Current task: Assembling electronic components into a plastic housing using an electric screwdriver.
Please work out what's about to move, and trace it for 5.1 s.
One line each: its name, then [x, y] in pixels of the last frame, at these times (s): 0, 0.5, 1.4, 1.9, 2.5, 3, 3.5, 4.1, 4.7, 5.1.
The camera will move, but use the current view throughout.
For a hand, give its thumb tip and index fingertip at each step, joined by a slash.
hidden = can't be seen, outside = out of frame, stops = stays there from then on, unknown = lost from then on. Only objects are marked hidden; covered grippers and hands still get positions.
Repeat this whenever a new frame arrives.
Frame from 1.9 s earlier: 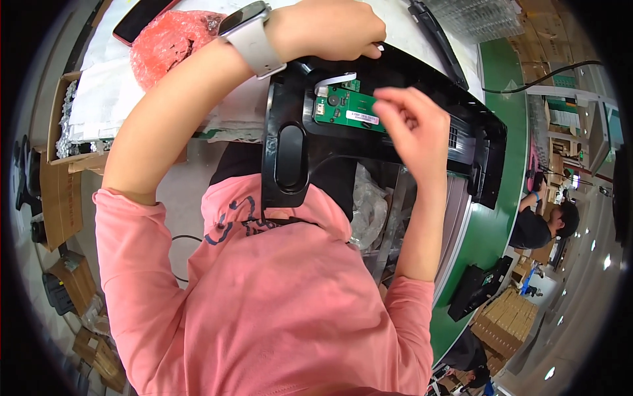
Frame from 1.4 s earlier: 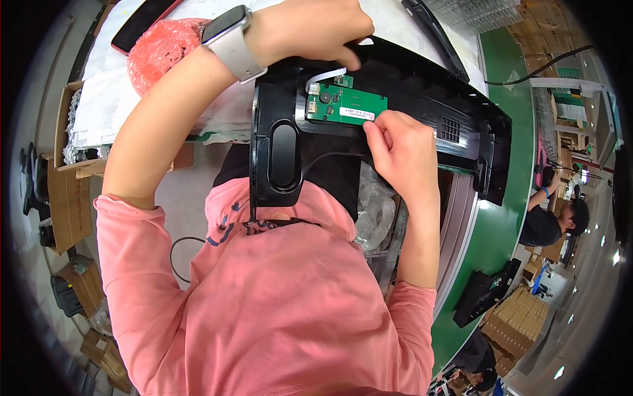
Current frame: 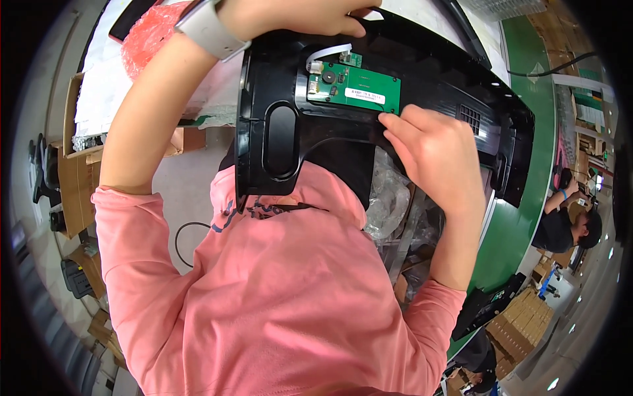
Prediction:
black plastic housing with green circuit board: [394, 99] [512, 270] stops
black plastic housing with green circuit board: [488, 305] [488, 305] [534, 341] [358, 86] [363, 77] stops
black electric screwdriver: [465, 28] [465, 28] [465, 28] [465, 28] [465, 28] [465, 28] [465, 28] outside outside [536, 129]
left hand: [354, 27]/[350, 11] outside [506, 240]/[498, 207] unknown
right hand: [408, 132]/[402, 124] [473, 323]/[480, 330] [486, 343]/[492, 342] [502, 160]/[505, 145] unknown

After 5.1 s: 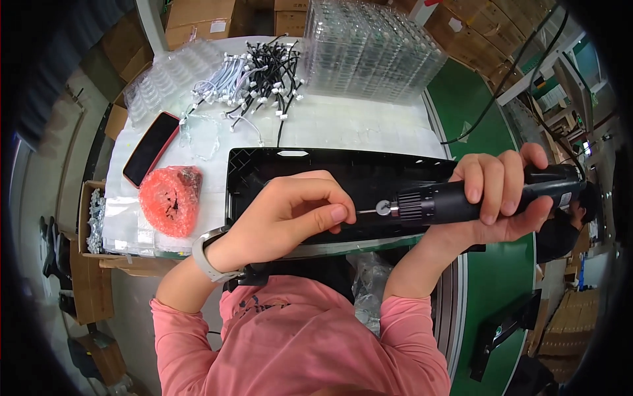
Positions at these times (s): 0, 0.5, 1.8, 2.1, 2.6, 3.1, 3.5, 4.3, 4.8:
black plastic housing with green circuit board: [361, 188] [361, 188] [361, 188] [361, 188] [361, 188] [361, 188] [352, 215] [359, 220] [358, 219]
black electric screwdriver: [475, 198] [463, 196] [501, 217] [497, 220] [486, 220] [434, 184] [371, 152] [377, 161] [377, 160]
small green circuit board: hidden hidden hidden hidden [387, 36] [295, 172] [301, 189] [311, 193] [312, 193]
left hand: [346, 219]/[348, 219] [334, 222]/[334, 217] [392, 37]/[376, 23] [387, 34]/[370, 22] [383, 37]/[377, 30] [280, 167]/[284, 161] [291, 177]/[296, 173] [302, 186]/[308, 179] [304, 184]/[330, 175]
right hand: [550, 205]/[548, 150] [526, 199]/[521, 148] [512, 217]/[513, 189] [505, 218]/[505, 193] [504, 218]/[502, 189] [462, 173]/[440, 119] [357, 142]/[339, 92] [366, 163]/[350, 106] [360, 161]/[349, 109]

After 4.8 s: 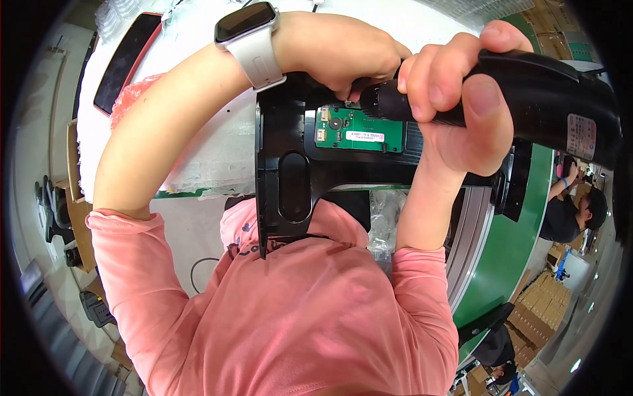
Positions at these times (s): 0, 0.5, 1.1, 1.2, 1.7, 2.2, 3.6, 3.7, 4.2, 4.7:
black plastic housing with green circuit board: [401, 144] [399, 140] [397, 141] [400, 140] [403, 131] [403, 131] [403, 131] [403, 131] [386, 135] [377, 135]
black electric screwdriver: [490, 99] [480, 75] [473, 52] [488, 60] [452, 43] [447, 39] [459, 50] stops
white ribbon cable with connectors: hidden hidden hidden hidden hidden hidden [317, 110] [318, 134] [306, 128] [301, 138]
left hand: [344, 91]/[383, 85] [366, 100]/[381, 93] [405, 91]/[451, 75] [338, 98]/[357, 90] outside outside [357, 78]/[387, 62] [348, 83]/[373, 68] [282, 103]/[296, 103] [291, 109]/[296, 109]
right hand: [490, 101]/[495, 16] [455, 88]/[471, 5] [371, 35]/[414, 5] [457, 71]/outside [453, 52]/[459, 29] [448, 58]/[451, 36] [374, 75]/[379, 87] [366, 78]/[374, 88] [391, 121]/[398, 113] [390, 118]/[393, 102]

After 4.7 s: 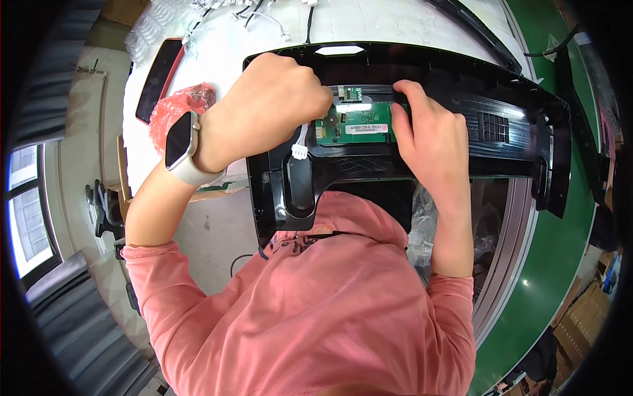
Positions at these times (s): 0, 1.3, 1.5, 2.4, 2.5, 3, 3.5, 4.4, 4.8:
black plastic housing with green circuit board: [396, 127] [400, 126] [400, 126] [369, 120] [374, 122] [395, 129] [383, 136] [383, 130] [390, 132]
white ribbon cable with connectors: [304, 134] [338, 87] [338, 91] [318, 97] [320, 96] [317, 89] stops
left hand: [296, 108]/[300, 108] [327, 102]/[328, 94] [329, 101]/[327, 95] [319, 52]/[316, 44] [319, 52]/[316, 41] [314, 57]/[313, 51] [316, 56]/[310, 49] [316, 49]/[311, 42] [319, 49]/[316, 41]
right hand: [403, 107]/[405, 90] [348, 118]/[332, 99] [374, 89]/[361, 68] [353, 89]/[349, 81] [354, 87]/[354, 79] [401, 141]/[409, 138] [398, 247]/[409, 259] [407, 149]/[405, 145] [417, 144]/[412, 138]

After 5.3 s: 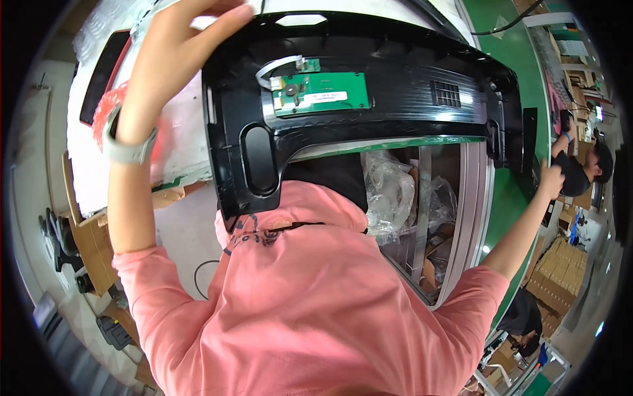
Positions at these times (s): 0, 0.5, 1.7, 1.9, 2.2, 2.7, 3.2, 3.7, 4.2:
black plastic housing with green circuit board: [368, 94] [395, 102] [544, 225] stops
black plastic housing with green circuit board: [529, 153] [538, 192] [378, 86] [346, 75] [367, 74] stops
black electric screwdriver: [435, 17] [435, 17] [435, 17] [435, 17] [435, 17] outside [533, 41] [546, 49] [547, 54]
left hand: [246, 12]/[240, 1] [222, 85]/[229, 30] [126, 111]/[122, 98] [138, 125]/[133, 118] [139, 128]/[136, 122] [134, 92]/[128, 90] [333, 47]/[333, 54] [356, 76]/[348, 73] [350, 73]/[344, 72]
right hand: [544, 158]/[558, 168] [527, 211]/[525, 211] [472, 80]/[478, 77] [432, 43]/[434, 37] outside outside unknown

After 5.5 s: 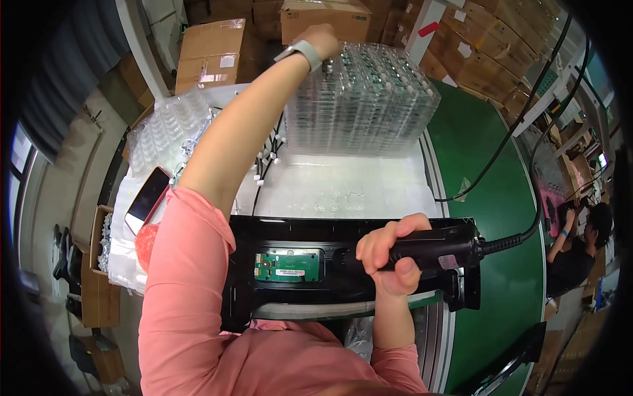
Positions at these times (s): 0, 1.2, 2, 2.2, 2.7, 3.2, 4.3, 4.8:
black electric screwdriver: [420, 250] [360, 272] [285, 245] [273, 243] [270, 237] [316, 232] [344, 172] [344, 172]
small green circuit board: hidden [269, 244] [277, 252] [258, 254] [269, 256] [279, 251] stops
left hand: [339, 47]/[327, 41] [276, 229]/[285, 224] [291, 240]/[305, 239] [289, 246]/[305, 248] [286, 244]/[302, 241] [281, 240]/[291, 234] [211, 131]/[206, 134] [214, 148]/[213, 153]
right hand: [409, 266]/[401, 225] [429, 291]/[384, 226] [297, 253]/[269, 199] [260, 243]/[261, 198] [231, 231]/[261, 201] [373, 255]/[303, 187] [338, 199]/[341, 184] [255, 189]/[256, 184]

